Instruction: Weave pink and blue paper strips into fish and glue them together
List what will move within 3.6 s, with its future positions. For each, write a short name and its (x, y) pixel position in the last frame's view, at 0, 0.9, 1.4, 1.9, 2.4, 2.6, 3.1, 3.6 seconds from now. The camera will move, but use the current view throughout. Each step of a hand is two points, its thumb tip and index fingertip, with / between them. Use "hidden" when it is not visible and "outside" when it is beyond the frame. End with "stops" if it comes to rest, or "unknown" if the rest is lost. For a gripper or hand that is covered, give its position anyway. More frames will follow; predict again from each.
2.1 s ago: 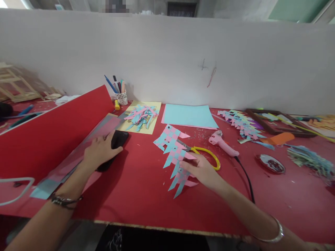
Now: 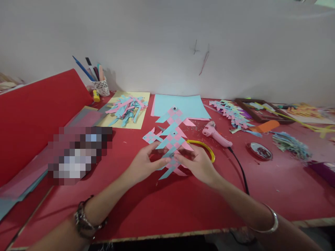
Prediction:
chain of woven pink and blue paper fish: (174, 141) (171, 140) (177, 136) (182, 131) (181, 133) (180, 133) (176, 136) (170, 142)
left hand: (170, 157)/(168, 150) (168, 156)/(166, 157) (151, 136)/(153, 142) (158, 143)/(153, 147) (148, 135)/(143, 154) (146, 133)/(144, 147) (148, 133)/(142, 153) (170, 159)/(171, 153)
right hand: (174, 154)/(171, 151) (174, 154)/(173, 153) (178, 151)/(179, 151) (181, 147)/(181, 148) (181, 149)/(180, 150) (181, 148)/(180, 149) (179, 151)/(177, 153) (173, 156)/(172, 156)

